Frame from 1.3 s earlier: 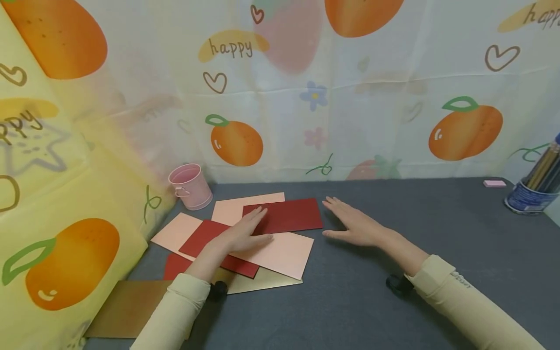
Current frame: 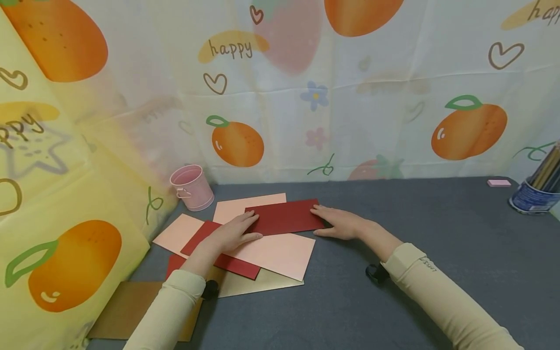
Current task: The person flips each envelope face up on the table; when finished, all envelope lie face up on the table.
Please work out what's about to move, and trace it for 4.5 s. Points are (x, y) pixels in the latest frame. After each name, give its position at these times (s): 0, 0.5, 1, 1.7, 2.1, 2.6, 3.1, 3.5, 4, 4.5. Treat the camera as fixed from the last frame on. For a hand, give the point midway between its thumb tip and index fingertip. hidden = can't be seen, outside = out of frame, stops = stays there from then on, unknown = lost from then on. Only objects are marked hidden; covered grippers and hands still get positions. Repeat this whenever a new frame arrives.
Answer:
dark red envelope: (283, 217) (283, 217) (283, 217) (283, 212) (284, 210) (290, 209) (297, 210) (299, 209) (300, 207) (309, 205)
left hand: (255, 225) (256, 226) (255, 227) (251, 222) (250, 217) (254, 213) (260, 208) (259, 211) (261, 219) (266, 218)
right hand: (307, 221) (308, 221) (308, 220) (308, 214) (310, 211) (320, 206) (331, 200) (332, 199) (332, 212) (343, 213)

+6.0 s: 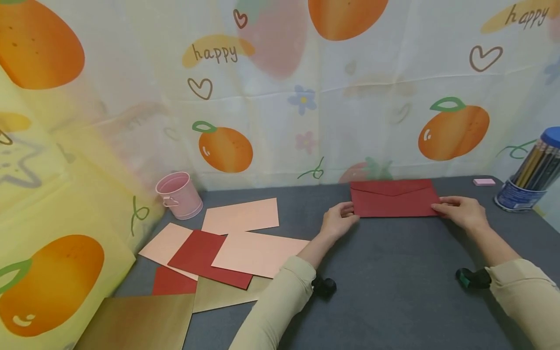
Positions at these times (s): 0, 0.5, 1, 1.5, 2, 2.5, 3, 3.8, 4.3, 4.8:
left hand: (351, 209) (358, 216) (361, 220) (362, 221) (358, 228) (327, 243) (286, 259) (256, 260) stops
right hand: (430, 201) (434, 201) (436, 202) (434, 204) (403, 198) (348, 216) (303, 247) (287, 266) unknown

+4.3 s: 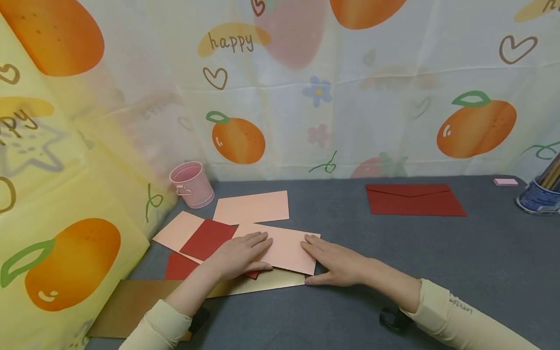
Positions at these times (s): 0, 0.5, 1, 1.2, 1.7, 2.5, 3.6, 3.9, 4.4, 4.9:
pink envelope: (275, 247) (278, 243) (289, 238) (295, 235) (308, 238) (316, 241) (329, 229) (354, 220) (398, 214) (418, 210)
left hand: (267, 253) (269, 250) (257, 240) (257, 237) (269, 233) (269, 248) (282, 244) (304, 233) (344, 222) (373, 232)

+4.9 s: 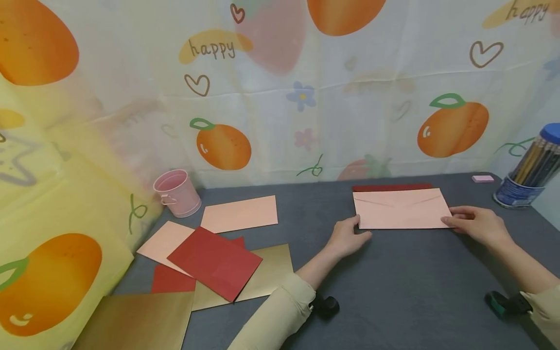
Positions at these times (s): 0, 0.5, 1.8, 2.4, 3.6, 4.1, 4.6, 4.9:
red envelope: (214, 262) (214, 262) (214, 262) (214, 262) (250, 270) (259, 273) (264, 265) (268, 256)
left hand: (360, 233) (367, 231) (329, 246) (242, 270) (267, 282) (263, 286) (258, 274) (242, 260)
right hand: (439, 215) (442, 213) (377, 218) (303, 252) (280, 285) (291, 283) (298, 268) (303, 256)

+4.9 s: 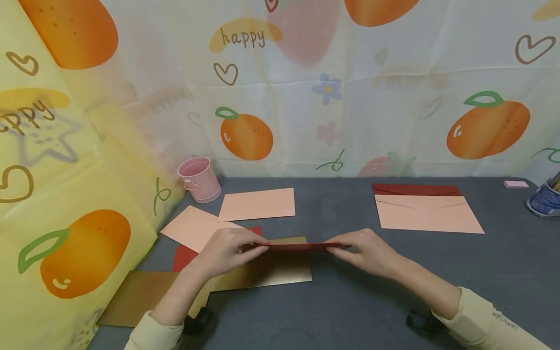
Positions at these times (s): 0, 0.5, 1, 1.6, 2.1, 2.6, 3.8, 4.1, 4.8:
red envelope: (289, 247) (287, 242) (287, 240) (296, 237) (322, 237) (352, 241) (431, 238) (437, 235) (436, 232)
left hand: (263, 249) (245, 238) (241, 243) (248, 248) (270, 248) (296, 249) (372, 237) (383, 238) (394, 250)
right hand: (322, 250) (330, 246) (324, 245) (335, 247) (365, 249) (394, 255) (479, 248) (487, 244) (487, 241)

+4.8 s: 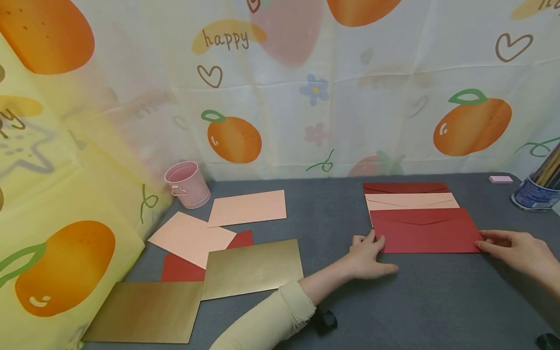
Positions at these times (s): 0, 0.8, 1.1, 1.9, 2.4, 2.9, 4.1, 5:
gold envelope: (253, 268) (253, 268) (253, 268) (253, 268) (253, 268) (255, 267) (268, 252) (275, 252)
left hand: (385, 250) (377, 251) (353, 251) (269, 272) (235, 272) (235, 272) (235, 260) (233, 259)
right hand: (474, 236) (457, 237) (418, 235) (329, 258) (292, 269) (289, 269) (307, 248) (313, 248)

